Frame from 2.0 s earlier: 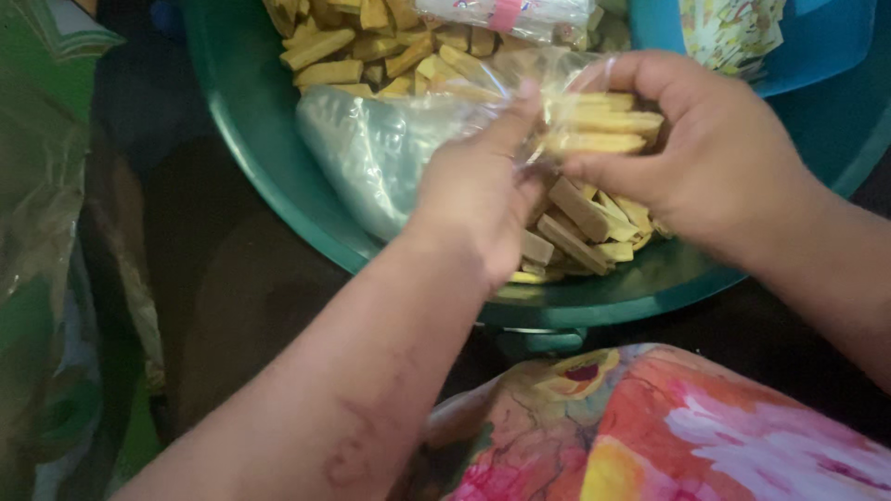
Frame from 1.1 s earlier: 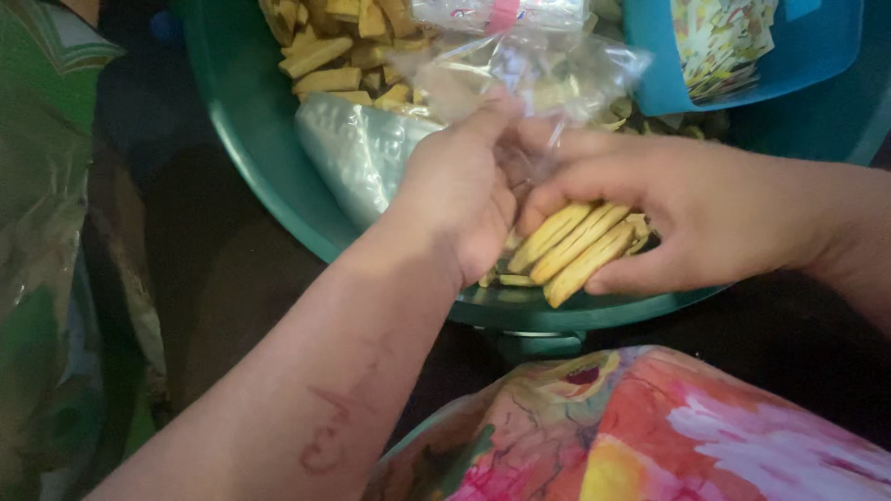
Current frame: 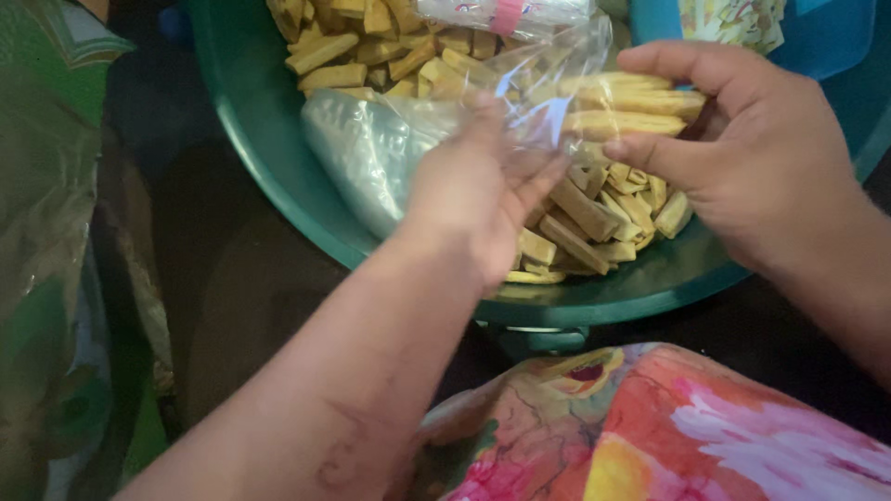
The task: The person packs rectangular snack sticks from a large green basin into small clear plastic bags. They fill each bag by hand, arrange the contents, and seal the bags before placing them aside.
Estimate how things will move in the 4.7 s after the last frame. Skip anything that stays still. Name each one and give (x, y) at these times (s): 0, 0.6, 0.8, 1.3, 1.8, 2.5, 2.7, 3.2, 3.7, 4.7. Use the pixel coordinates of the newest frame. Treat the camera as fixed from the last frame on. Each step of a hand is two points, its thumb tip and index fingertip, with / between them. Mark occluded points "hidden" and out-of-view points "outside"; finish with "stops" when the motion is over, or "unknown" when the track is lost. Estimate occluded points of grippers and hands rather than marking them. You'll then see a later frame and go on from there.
small clear plastic bag: (536, 86) (487, 92) (498, 93) (547, 107) (528, 109) (550, 85) (544, 77) (527, 99) (505, 87) (545, 95)
bunch of yellow snack sticks: (629, 106) (682, 79) (680, 88) (619, 133) (660, 104) (640, 102) (649, 83) (612, 120) (585, 179) (623, 111)
left hand: (484, 97)/(514, 105) (453, 98)/(492, 99) (442, 94)/(482, 103) (564, 150)/(550, 102) (488, 105)/(504, 95) (522, 110)/(541, 103) (550, 104)/(553, 100) (559, 119)/(568, 118) (515, 107)/(537, 116) (565, 117)/(569, 124)
right hand: (613, 143)/(618, 62) (665, 101)/(677, 52) (677, 104)/(665, 57) (618, 142)/(593, 135) (668, 104)/(644, 100) (632, 139)/(638, 57) (639, 128)/(649, 50) (595, 166)/(622, 80) (586, 221)/(554, 134) (590, 156)/(642, 79)

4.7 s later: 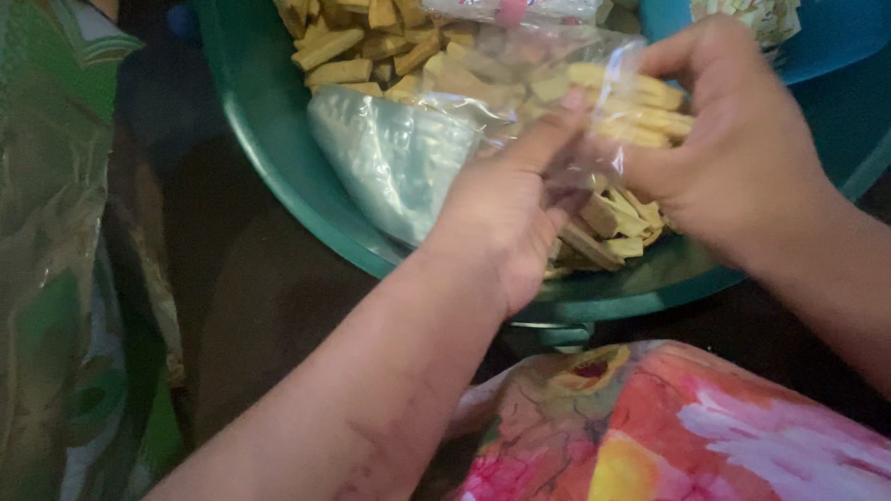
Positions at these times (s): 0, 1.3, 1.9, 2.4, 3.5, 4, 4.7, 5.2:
small clear plastic bag: (550, 90) (575, 110) (630, 139) (604, 174) (574, 148) (590, 150) (591, 135) (613, 158)
bunch of yellow snack sticks: (629, 106) (537, 106) (581, 144) (548, 198) (535, 179) (541, 185) (526, 166) (546, 196)
left hand: (570, 112)/(575, 120) (584, 99)/(577, 110) (477, 70)/(562, 124) (540, 135)/(566, 152) (517, 129)/(537, 138) (527, 134)/(546, 129) (507, 120)/(520, 129) (536, 141)/(548, 144)
right hand: (596, 152)/(650, 73) (585, 183)/(602, 141) (641, 174)/(599, 92) (615, 190)/(576, 164) (660, 124)/(602, 147) (618, 185)/(589, 109) (723, 136)/(699, 104) (628, 185)/(603, 160)

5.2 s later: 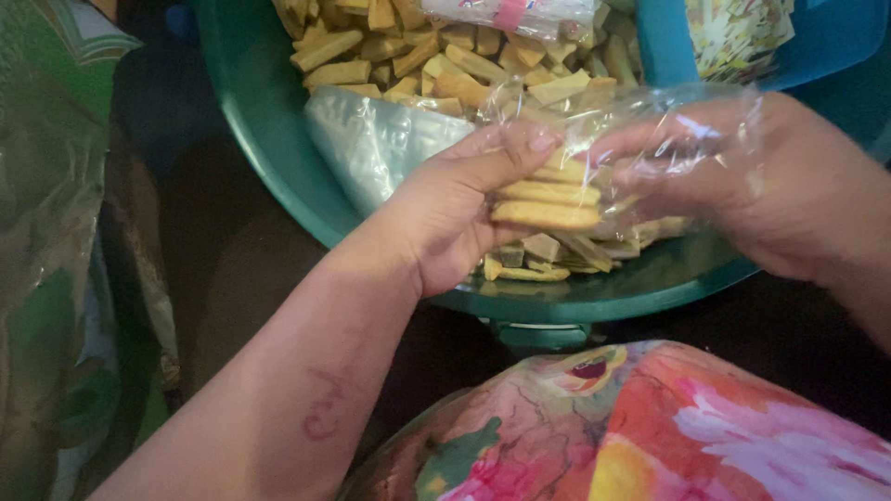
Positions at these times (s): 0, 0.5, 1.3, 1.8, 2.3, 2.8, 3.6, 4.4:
small clear plastic bag: (613, 156) (608, 180) (579, 178) (583, 197) (575, 161) (564, 130) (591, 155) (537, 121)
bunch of yellow snack sticks: (546, 195) (535, 202) (528, 206) (536, 226) (518, 193) (503, 169) (528, 196) (477, 165)
single yellow snack stick: hidden hidden hidden hidden hidden (713, 86) (527, 140) (468, 113)
left hand: (535, 139)/(547, 143) (544, 149)/(553, 152) (537, 169)/(542, 155) (549, 189)/(558, 176) (518, 150)/(529, 137) (489, 125)/(508, 112) (524, 133)/(541, 143) (477, 106)/(487, 104)
right hand: (628, 183)/(602, 158) (595, 227)/(634, 210) (655, 172)/(646, 139) (613, 182)/(618, 84) (652, 149)/(644, 94) (765, 66)/(759, 43) (599, 169)/(578, 135) (651, 235)/(669, 206)

